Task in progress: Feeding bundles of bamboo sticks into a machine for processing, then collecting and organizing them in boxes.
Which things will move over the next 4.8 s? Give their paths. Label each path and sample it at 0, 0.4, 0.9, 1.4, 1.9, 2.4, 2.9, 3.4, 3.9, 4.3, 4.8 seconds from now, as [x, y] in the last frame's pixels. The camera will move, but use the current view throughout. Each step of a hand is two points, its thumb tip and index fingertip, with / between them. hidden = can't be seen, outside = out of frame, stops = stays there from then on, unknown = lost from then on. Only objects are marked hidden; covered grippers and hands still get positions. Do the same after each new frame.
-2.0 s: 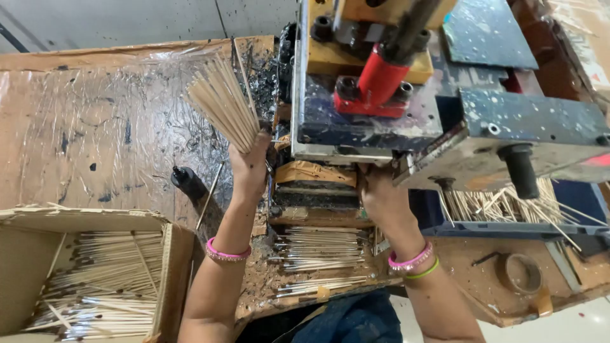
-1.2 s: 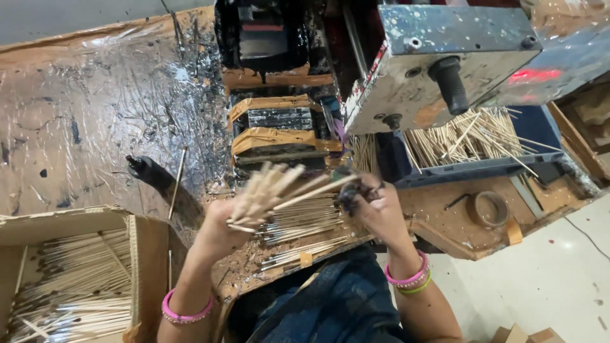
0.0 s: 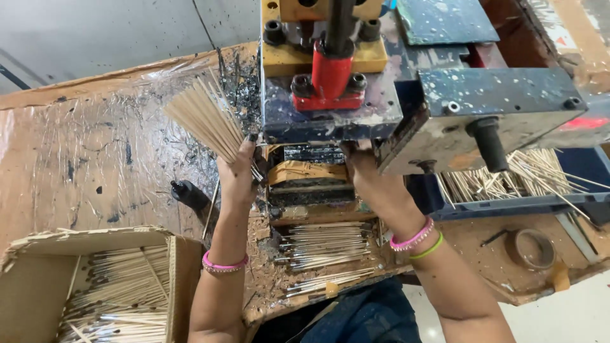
bundle of wooden sticks: [210, 122] [189, 194] [219, 163] [222, 112] [223, 137] [209, 233] [195, 133] [213, 112] [192, 143] [315, 217] [207, 107]
thin wooden stick: hidden hidden [309, 191] [304, 167] [300, 144] hidden hidden hidden hidden hidden hidden
thin wooden stick: hidden hidden hidden hidden hidden hidden [287, 160] [275, 143] [361, 164] hidden hidden
thin wooden stick: hidden hidden hidden hidden hidden hidden hidden hidden hidden [350, 223] [292, 138]
left hand: [247, 142]/[243, 138] [230, 211]/[226, 207] [257, 190]/[251, 172] [260, 139]/[257, 140] [254, 159]/[259, 168] [247, 235]/[245, 236] [239, 160]/[241, 159] [254, 137]/[256, 146] [237, 168]/[236, 163] [304, 247]/[304, 240] [249, 128]/[251, 132]
right hand: [356, 156]/[348, 144] [420, 206]/[424, 198] [365, 197]/[360, 186] [356, 167]/[353, 151] [348, 147]/[360, 158] [392, 228]/[394, 208] [345, 175]/[322, 157] [352, 167]/[351, 162] [406, 196]/[407, 183] [381, 217]/[377, 203] [349, 158]/[331, 141]

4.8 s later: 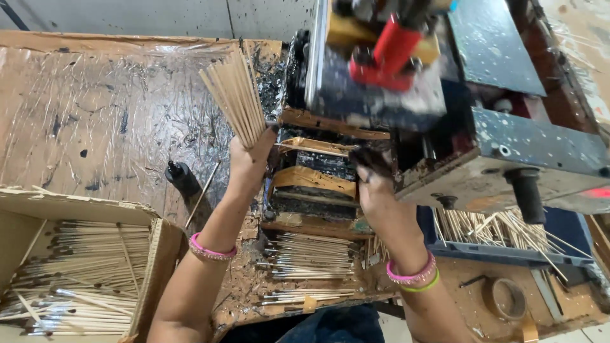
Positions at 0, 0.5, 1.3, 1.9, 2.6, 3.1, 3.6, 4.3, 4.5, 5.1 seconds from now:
bundle of wooden sticks: [236, 100] [239, 108] [297, 216] [228, 99] [200, 168] [272, 189] [235, 92] [214, 167] [182, 187] [216, 125]
thin wooden stick: hidden hidden [346, 237] [312, 143] [378, 189] hidden hidden hidden hidden hidden
thin wooden stick: hidden hidden hidden hidden hidden [327, 218] [312, 145] [331, 176] [419, 211] hidden
left hand: [274, 130]/[274, 134] [266, 139]/[268, 141] [291, 241]/[294, 234] [262, 125]/[262, 131] [232, 194]/[233, 206] [275, 223]/[279, 220] [270, 127]/[271, 132] [244, 183]/[240, 170] [216, 206]/[215, 218] [249, 157]/[251, 156]
right hand: [367, 181]/[353, 160] [368, 187]/[365, 167] [382, 241]/[381, 224] [362, 181]/[356, 152] [404, 224]/[408, 218] [381, 218]/[377, 212] [362, 176]/[351, 155] [380, 207]/[381, 192] [424, 234]/[429, 220] [353, 191]/[337, 170]

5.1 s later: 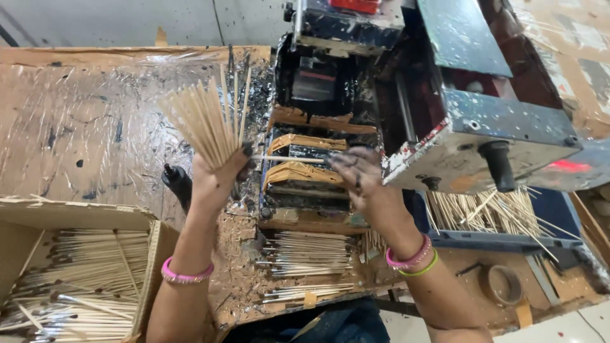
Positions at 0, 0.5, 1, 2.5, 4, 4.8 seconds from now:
bundle of wooden sticks: [210, 124] [226, 102] [213, 183] [221, 101] [221, 98] [190, 179]
thin wooden stick: [294, 159] [283, 137] [306, 160] hidden hidden hidden
thin wooden stick: hidden hidden hidden hidden [300, 136] [408, 200]
left hand: [244, 153]/[246, 152] [259, 128]/[263, 136] [227, 195]/[232, 198] [256, 129]/[256, 140] [258, 124]/[259, 127] [226, 198]/[229, 207]
right hand: [345, 179]/[328, 160] [353, 170]/[346, 148] [353, 186]/[354, 173] [352, 164]/[347, 146] [352, 171]/[342, 142] [413, 217]/[420, 208]

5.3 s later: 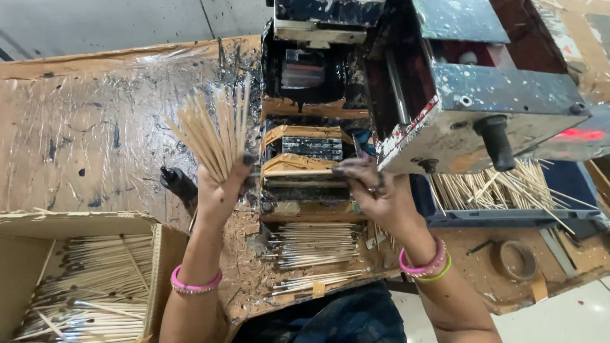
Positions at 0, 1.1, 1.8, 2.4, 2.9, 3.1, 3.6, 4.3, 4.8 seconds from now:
bundle of wooden sticks: [212, 135] [194, 155] [213, 161] [207, 103] [214, 170] [172, 204] [260, 187] [213, 92] [185, 159]
thin wooden stick: [300, 172] [331, 145] hidden hidden hidden hidden hidden hidden hidden
thin wooden stick: hidden hidden [299, 191] [264, 130] [302, 144] [405, 182] hidden hidden hidden
thin wooden stick: hidden hidden hidden hidden hidden hidden [310, 199] [270, 129] [341, 156]
left hand: [244, 163]/[247, 165] [233, 168]/[223, 160] [246, 188]/[240, 192] [245, 128]/[242, 140] [229, 175]/[232, 176] [198, 217]/[199, 213] [265, 215]/[265, 222] [247, 119]/[253, 126] [218, 172]/[217, 164]
right hand: [350, 185]/[344, 168] [381, 171]/[383, 163] [352, 198]/[351, 185] [347, 163]/[339, 140] [352, 157]/[351, 145] [408, 197]/[413, 185] [353, 190]/[345, 182] [350, 161]/[346, 148] [379, 188]/[382, 178]

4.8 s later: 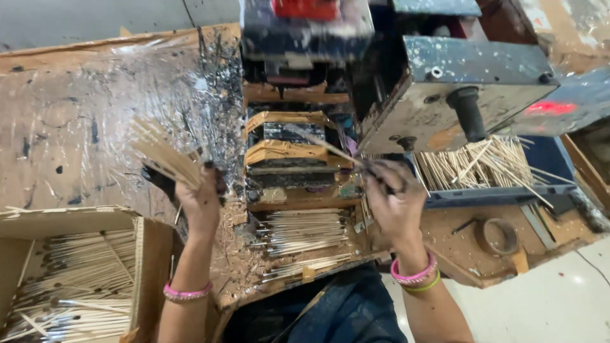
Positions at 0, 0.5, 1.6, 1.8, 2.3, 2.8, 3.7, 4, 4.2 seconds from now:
bundle of wooden sticks: [170, 155] [268, 191] [178, 105] [161, 173] [249, 181] [191, 93] [158, 196] [296, 239] [248, 186]
thin wooden stick: hidden [314, 197] [268, 121] [333, 150] hidden hidden hidden hidden hidden
thin wooden stick: hidden hidden hidden hidden [304, 194] [276, 124] [390, 165] hidden hidden
thin wooden stick: hidden hidden hidden hidden hidden hidden hidden [327, 216] [305, 199]
left hand: [205, 168]/[203, 159] [268, 216]/[271, 215] [217, 127]/[222, 135] [199, 180]/[207, 189] [253, 202]/[252, 215] [231, 122]/[226, 137] [187, 210]/[190, 215] [284, 232]/[282, 222] [250, 209]/[251, 217]
right hand: [368, 177]/[370, 167] [353, 195]/[349, 183] [327, 135]/[329, 130] [378, 187]/[381, 174] [354, 192]/[349, 179] [329, 153]/[316, 127] [396, 184]/[403, 176] [351, 215]/[351, 202] [349, 198]/[345, 186]

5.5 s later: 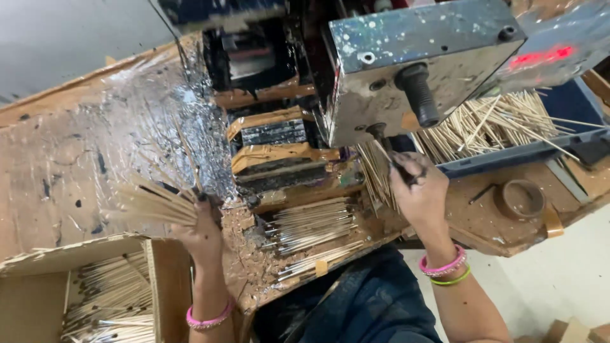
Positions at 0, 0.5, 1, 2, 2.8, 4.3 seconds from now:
bundle of wooden sticks: [160, 202] [219, 193] [168, 102] [273, 209] [170, 98] [155, 111]
left hand: [206, 202]/[210, 210] [234, 210]/[223, 219] [209, 121]/[210, 139] [255, 210]/[260, 207] [215, 121]/[213, 135] [204, 129]/[209, 154]
right hand: [390, 171]/[391, 158] [333, 175]/[327, 163] [319, 136]/[307, 118] [371, 192]/[367, 176] [318, 139]/[306, 120] [301, 138]/[283, 126]

